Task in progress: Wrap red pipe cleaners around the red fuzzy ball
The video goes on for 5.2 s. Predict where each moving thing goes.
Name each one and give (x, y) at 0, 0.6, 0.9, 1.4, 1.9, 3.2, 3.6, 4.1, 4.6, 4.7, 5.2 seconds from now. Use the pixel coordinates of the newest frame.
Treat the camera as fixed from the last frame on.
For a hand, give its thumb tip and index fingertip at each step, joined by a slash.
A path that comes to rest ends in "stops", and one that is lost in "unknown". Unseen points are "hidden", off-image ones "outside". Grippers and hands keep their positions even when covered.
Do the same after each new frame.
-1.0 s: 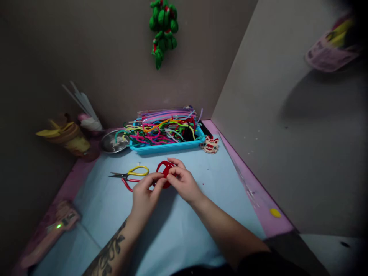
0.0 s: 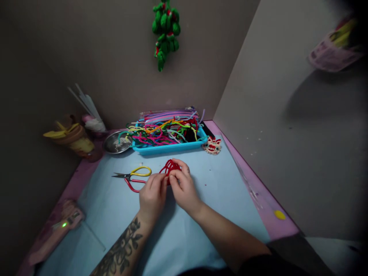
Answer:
red fuzzy pipe cleaner ball: (170, 169) (167, 175) (165, 173) (164, 169) (161, 173) (169, 180) (170, 179) (168, 180) (165, 184) (164, 186) (167, 187)
left hand: (165, 180)/(167, 176) (159, 177)/(162, 177) (157, 173)/(158, 177) (155, 169)/(156, 174) (153, 170)/(155, 175) (168, 173)/(166, 177) (174, 180)/(169, 178) (171, 179)/(162, 175) (161, 183)/(156, 176) stops
right hand: (172, 176)/(167, 180) (175, 176)/(170, 172) (178, 176)/(174, 170) (178, 166)/(175, 162) (177, 172)/(176, 163) (172, 172)/(173, 174) (172, 172)/(172, 174) (173, 170)/(172, 172) (174, 179)/(169, 174) (171, 185)/(166, 177) (183, 164)/(183, 163)

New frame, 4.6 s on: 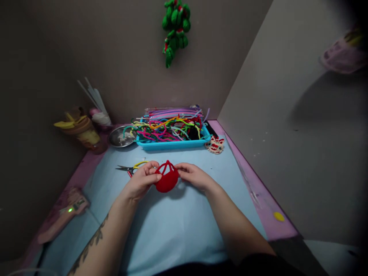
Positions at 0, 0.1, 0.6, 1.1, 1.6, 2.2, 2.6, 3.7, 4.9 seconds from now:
red fuzzy pipe cleaner ball: (167, 178) (166, 180) (168, 181) (170, 183) (173, 181) (174, 181) (176, 183) (163, 165) (175, 166)
left hand: (163, 177)/(158, 170) (162, 178)/(159, 171) (164, 177)/(160, 171) (171, 181)/(165, 174) (174, 182)/(169, 173) (175, 181)/(170, 172) (177, 185)/(173, 175) (165, 169)/(160, 166) (169, 175)/(163, 159)
right hand: (175, 174)/(171, 169) (172, 180)/(167, 171) (185, 160)/(185, 159) (177, 168)/(180, 167) (177, 168)/(181, 170) (177, 167)/(180, 168) (174, 172)/(177, 172) (170, 176)/(165, 172) (184, 163)/(180, 165)

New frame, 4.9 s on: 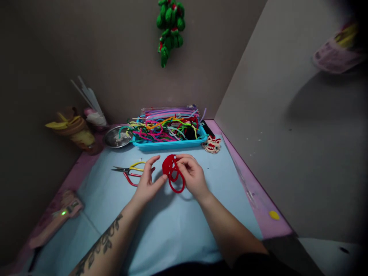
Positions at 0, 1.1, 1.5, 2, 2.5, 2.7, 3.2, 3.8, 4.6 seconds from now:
red fuzzy pipe cleaner ball: (171, 166) (176, 197) (160, 170) (161, 170) (163, 168) (162, 168) (166, 166) (168, 168) (165, 168)
left hand: (165, 176)/(159, 159) (180, 203)/(185, 188) (164, 171)/(159, 160) (167, 176)/(160, 161) (160, 169)/(159, 160) (159, 169)/(157, 163) (156, 167)/(153, 161) (163, 174)/(164, 170) (164, 172)/(165, 170)
right hand: (180, 164)/(176, 166) (206, 151)/(204, 152) (177, 166)/(175, 160) (171, 171)/(169, 172) (172, 170)/(169, 170) (171, 171)/(168, 172) (171, 173)/(171, 174) (174, 170)/(173, 171) (170, 171)/(170, 171)

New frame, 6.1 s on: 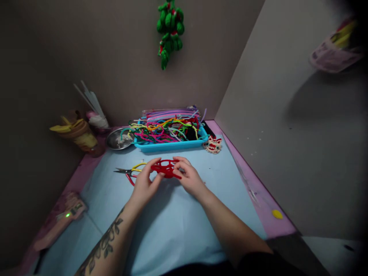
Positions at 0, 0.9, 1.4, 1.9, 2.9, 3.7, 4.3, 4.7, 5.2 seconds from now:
red fuzzy pipe cleaner ball: (167, 169) (168, 171) (168, 168) (169, 169) (170, 173) (172, 175) (170, 172) (168, 168) (168, 169)
left hand: (162, 172)/(160, 159) (166, 175)/(168, 167) (166, 176)/(171, 169) (167, 176)/(170, 169) (165, 172)/(161, 167) (171, 177)/(170, 175) (169, 175)/(168, 174) (171, 178)/(173, 176) (169, 178)/(172, 176)
right hand: (174, 170)/(174, 173) (175, 170)/(175, 170) (173, 170)/(173, 171) (171, 171)/(171, 171) (168, 181)/(168, 166) (171, 173)/(169, 167) (175, 166)/(176, 167) (173, 168)/(176, 168) (173, 169)/(174, 169)

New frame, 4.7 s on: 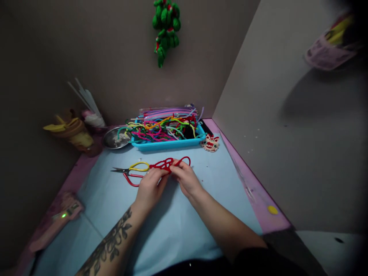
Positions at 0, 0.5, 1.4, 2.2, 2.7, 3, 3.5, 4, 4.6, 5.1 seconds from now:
red fuzzy pipe cleaner ball: (165, 166) (165, 167) (167, 164) (166, 169) (161, 164) (166, 168) (166, 173) (166, 176) (165, 178) (164, 175)
left hand: (168, 176)/(170, 175) (166, 176)/(169, 174) (160, 167)/(156, 162) (158, 167)/(152, 169) (159, 170)/(154, 171) (164, 173)/(159, 176) (162, 169)/(156, 168) (161, 170)/(152, 167) (161, 172)/(152, 168) (161, 168)/(154, 165)
right hand: (170, 167)/(173, 166) (170, 168)/(171, 168) (167, 173)/(174, 152) (171, 176)/(167, 157) (171, 169)/(175, 158) (168, 171)/(168, 166) (164, 179)/(163, 173) (162, 181)/(161, 178) (162, 182)/(162, 179) (166, 172)/(167, 172)

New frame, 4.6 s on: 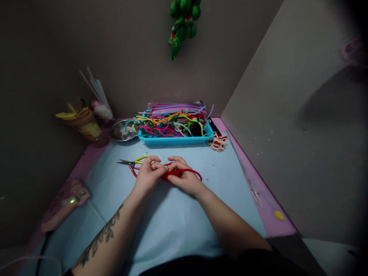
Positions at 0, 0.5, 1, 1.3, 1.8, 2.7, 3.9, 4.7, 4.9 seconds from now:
red fuzzy pipe cleaner ball: (171, 173) (170, 170) (172, 176) (168, 167) (168, 163) (162, 157) (173, 161) (169, 164) (170, 163)
left hand: (169, 167)/(159, 162) (168, 163)/(161, 159) (172, 168)/(169, 171) (163, 162)/(162, 165) (161, 160)/(162, 158) (156, 157)/(157, 153) (179, 172)/(174, 159) (165, 162)/(167, 156) (166, 162)/(168, 154)
right hand: (168, 177)/(169, 174) (173, 167)/(173, 168) (175, 169)/(177, 169) (177, 165)/(175, 155) (177, 162)/(174, 163) (180, 159)/(179, 156) (177, 164)/(173, 160) (169, 174)/(166, 164) (176, 165)/(170, 159)

